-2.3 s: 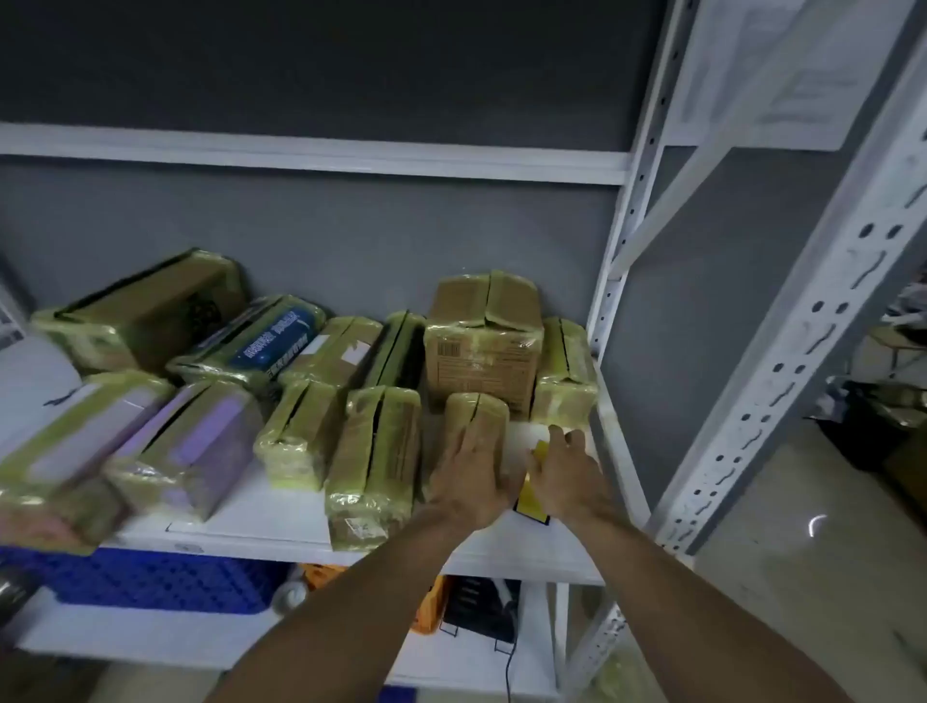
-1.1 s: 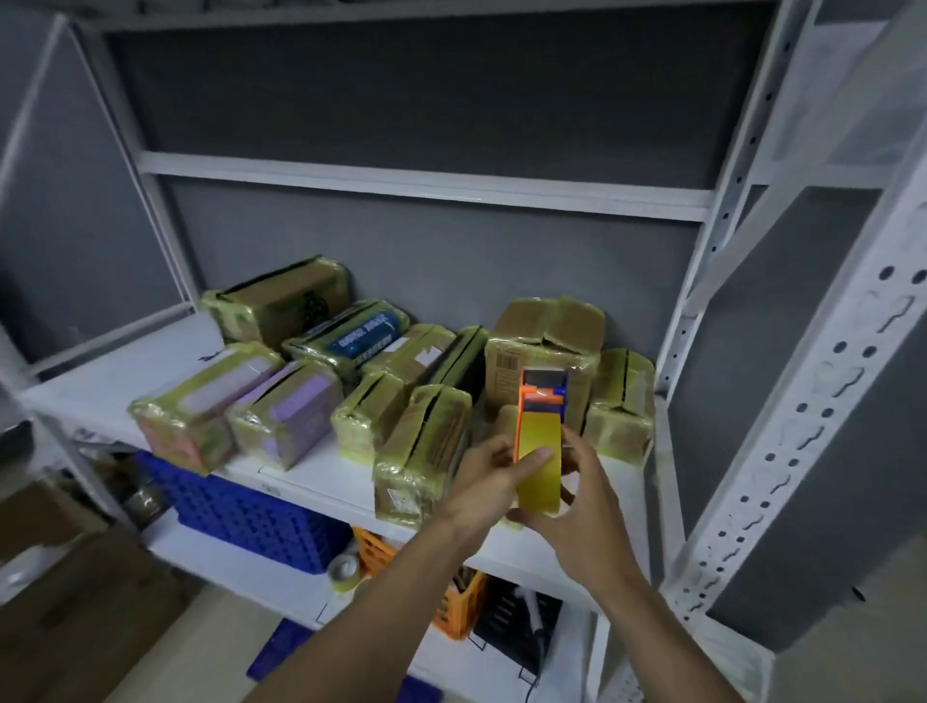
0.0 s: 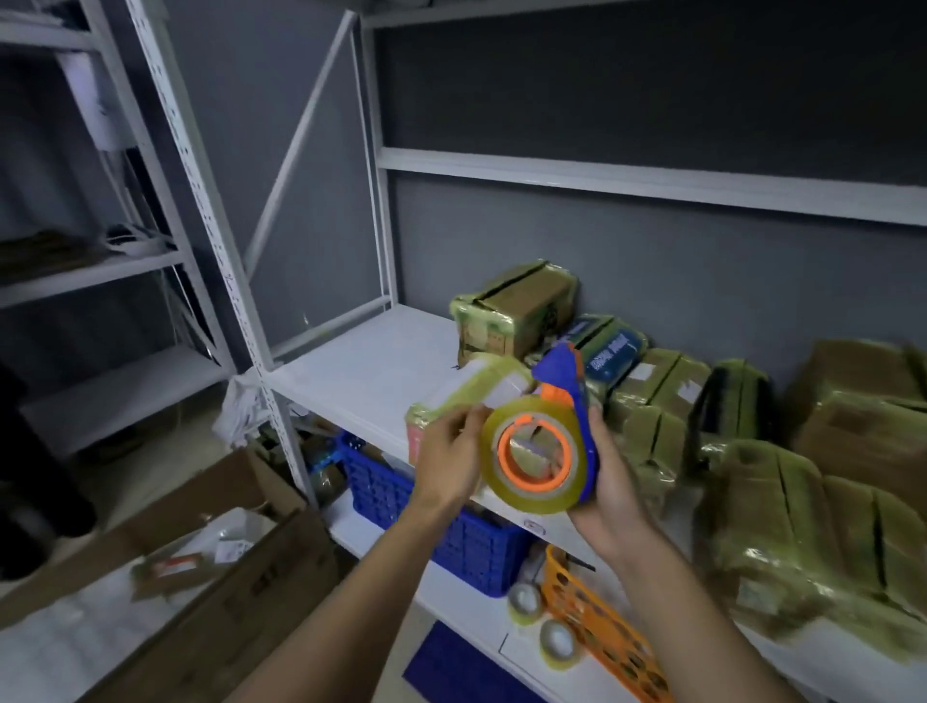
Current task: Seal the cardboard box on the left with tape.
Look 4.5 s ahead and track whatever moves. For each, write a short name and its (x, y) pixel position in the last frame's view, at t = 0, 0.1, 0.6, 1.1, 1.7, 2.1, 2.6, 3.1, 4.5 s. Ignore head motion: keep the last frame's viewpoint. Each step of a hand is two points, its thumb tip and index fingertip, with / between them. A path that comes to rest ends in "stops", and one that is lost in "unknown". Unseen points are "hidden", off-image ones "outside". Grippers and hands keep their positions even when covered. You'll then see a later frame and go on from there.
blue and orange tape dispenser: (543, 435) (523, 403) (511, 296) (523, 277) (458, 314) (455, 328) (475, 323) (465, 264) (387, 243)
brown cardboard box with green and black logo: (514, 312) (514, 312) (514, 312) (509, 313) (478, 306) (438, 306) (421, 298) (427, 292) (393, 310)
long white-topped box with yellow tape: (461, 406) (461, 406) (461, 406) (461, 406) (461, 406) (461, 406) (483, 459) (522, 441) (522, 441)
left hand: (481, 403)/(503, 423) (464, 384)/(475, 389) (456, 305)/(458, 290) (473, 296)/(477, 289) (431, 270)/(438, 276) (386, 263)/(401, 263) (447, 374)/(455, 363) (433, 303)/(429, 283) (349, 281)/(365, 267)
right hand: (579, 405)/(538, 406) (554, 371)/(523, 377) (533, 277)/(520, 293) (528, 268)/(526, 283) (471, 290)/(473, 320) (474, 313)/(461, 345) (493, 307)/(484, 327) (460, 249)/(470, 278) (385, 212)/(399, 237)

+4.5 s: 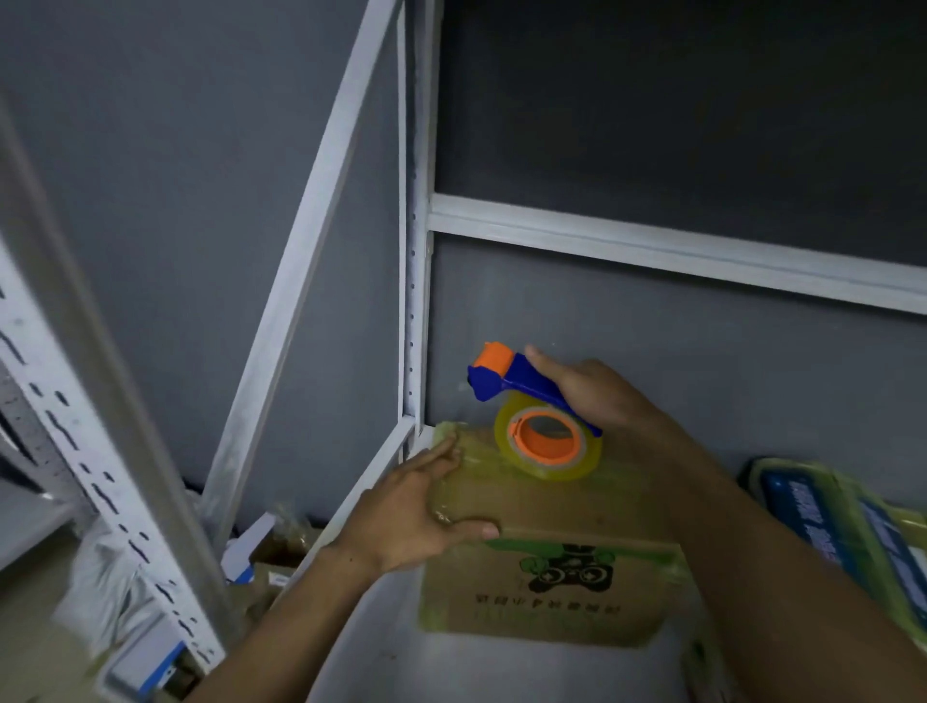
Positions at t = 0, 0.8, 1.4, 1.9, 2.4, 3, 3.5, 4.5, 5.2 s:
blue and orange tape dispenser: (536, 412) (531, 424) (516, 424) (522, 431) (535, 430) (533, 436) (527, 441) (517, 440) (501, 449)
brown cardboard box with green and black logo: (550, 539) (548, 537) (548, 537) (548, 537) (548, 537) (548, 537) (548, 537) (543, 551) (525, 573)
left hand: (496, 531)/(466, 447) (457, 390)/(463, 396) (425, 406)/(432, 406) (385, 433)/(389, 430) (355, 458)/(366, 455) (398, 466)/(382, 476) (433, 482)/(426, 498) (429, 472)/(438, 427) (400, 467)/(424, 434)
right hand: (525, 348)/(562, 399) (519, 377)/(564, 420) (492, 378)/(555, 406) (478, 395)/(543, 412) (479, 401)/(550, 407) (472, 414)/(544, 412) (468, 432)/(535, 420) (503, 403)/(504, 394) (500, 413)/(497, 393)

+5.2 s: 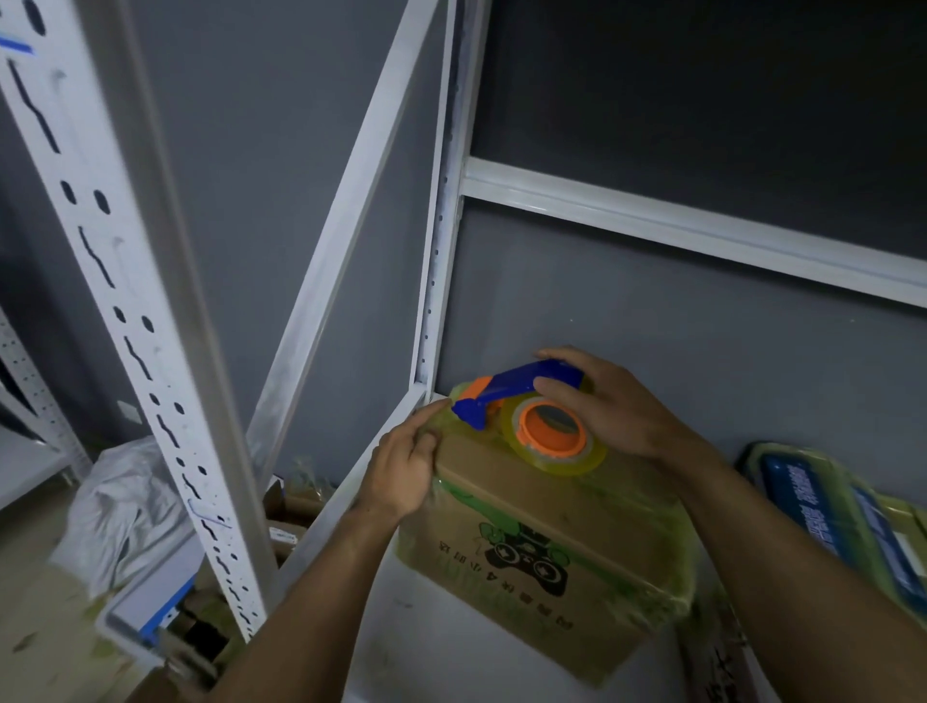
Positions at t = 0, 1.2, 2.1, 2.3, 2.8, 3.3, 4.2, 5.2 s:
blue and orange tape dispenser: (535, 413) (555, 430) (583, 434) (583, 438) (585, 445) (587, 447) (601, 459) (631, 457)
brown cardboard box with green and black logo: (542, 533) (546, 534) (549, 530) (548, 532) (549, 535) (544, 536) (531, 530) (517, 518)
left hand: (429, 427)/(454, 396) (483, 433)/(481, 403) (467, 427)/(485, 397) (465, 426)/(484, 397) (466, 440)/(482, 401) (488, 448)/(497, 418) (465, 438)/(482, 414) (494, 443)/(509, 422)
right hand: (538, 378)/(532, 360) (558, 382)/(545, 362) (583, 386)/(572, 375) (580, 392)/(573, 379) (576, 406)/(570, 395) (594, 406)/(596, 377) (600, 419)/(602, 404) (633, 412)/(630, 398)

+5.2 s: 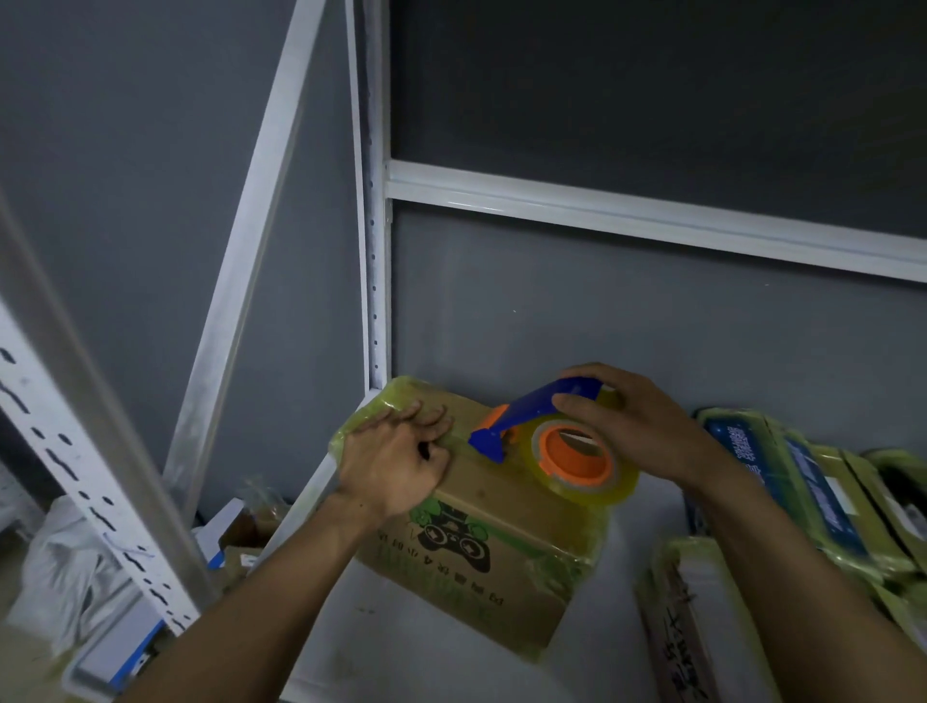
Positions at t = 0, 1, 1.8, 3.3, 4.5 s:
blue and orange tape dispenser: (558, 436) (524, 449) (569, 452) (569, 478) (607, 518)
brown cardboard box with green and black logo: (471, 510) (448, 506) (445, 502) (457, 484) (466, 482)
left hand: (436, 439)/(452, 417) (433, 449)/(450, 420) (428, 435)/(451, 416) (447, 440)/(477, 422) (471, 462)/(505, 438)
right hand: (555, 392)/(554, 380) (517, 414)/(526, 391) (566, 411)/(563, 396) (566, 442)/(573, 415) (616, 497)/(607, 449)

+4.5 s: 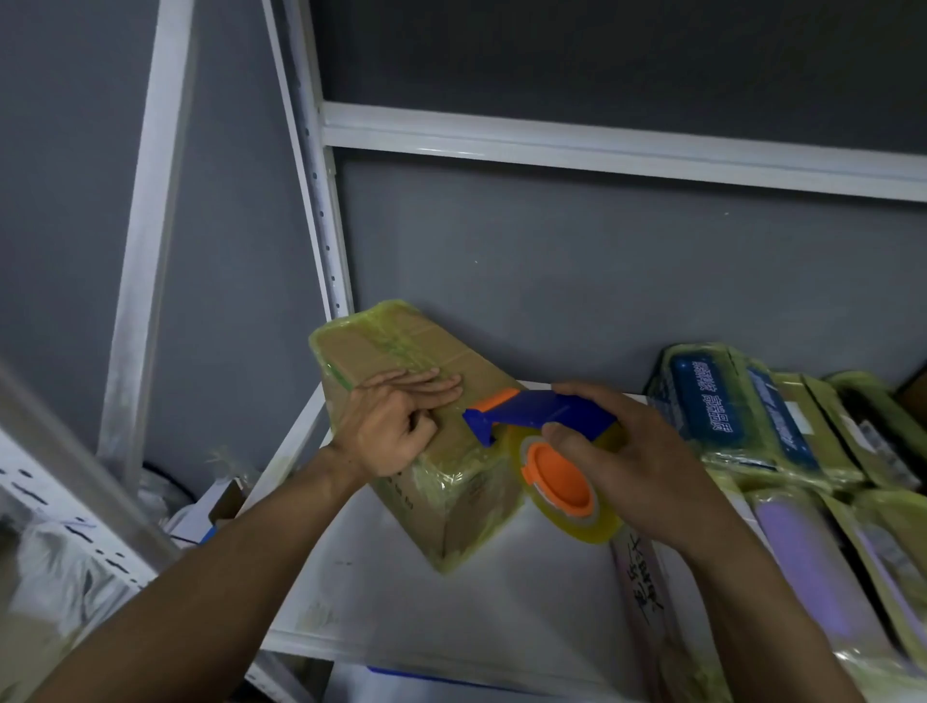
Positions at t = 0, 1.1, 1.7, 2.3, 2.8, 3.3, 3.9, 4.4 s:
blue and orange tape dispenser: (549, 449) (564, 464) (554, 500) (536, 508) (547, 567) (529, 559) (524, 533) (515, 526)
brown cardboard box with green and black logo: (424, 432) (459, 405) (462, 395) (461, 392) (466, 389) (465, 391) (465, 385) (465, 383)
left hand: (426, 412)/(462, 386) (479, 448)/(490, 373) (475, 437)/(507, 378) (507, 397)/(508, 385) (503, 389)/(505, 381) (511, 412)/(504, 376) (513, 415)/(503, 377) (509, 429)/(501, 377)
right hand: (554, 428)/(550, 384) (565, 460)/(570, 414) (545, 556)/(575, 479) (537, 492)/(537, 529) (550, 544)/(531, 573) (529, 534)/(526, 580) (527, 498)/(516, 557) (519, 495)/(521, 549)

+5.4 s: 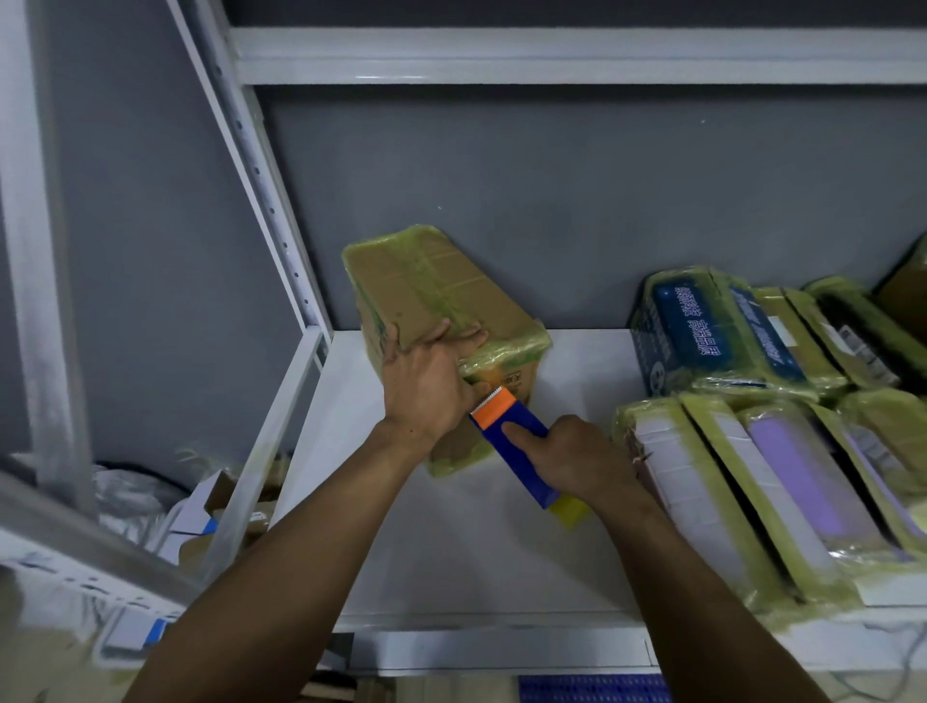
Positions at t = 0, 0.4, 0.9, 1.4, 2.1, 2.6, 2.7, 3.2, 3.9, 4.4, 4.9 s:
blue and orange tape dispenser: (521, 452) (555, 470) (530, 486) (512, 488) (493, 511) (491, 505) (490, 505) (471, 501) (494, 482) (485, 458) (453, 401)
left hand: (493, 384)/(483, 325) (473, 395)/(462, 323) (437, 415)/(432, 350) (428, 438)/(422, 415) (430, 463)/(429, 437) (422, 474)/(420, 454) (417, 476)/(422, 465) (394, 452)/(404, 458) (325, 430)/(331, 429) (313, 420)/(315, 411) (307, 404)/(311, 403)
right hand: (506, 418)/(546, 455) (536, 440)/(564, 486) (528, 469)/(547, 512) (518, 484)/(527, 500) (505, 506)/(507, 517) (493, 504)/(507, 510) (494, 503)/(505, 508) (460, 507)/(493, 510) (487, 482)/(532, 489) (475, 465)/(517, 451) (417, 412)/(496, 405)

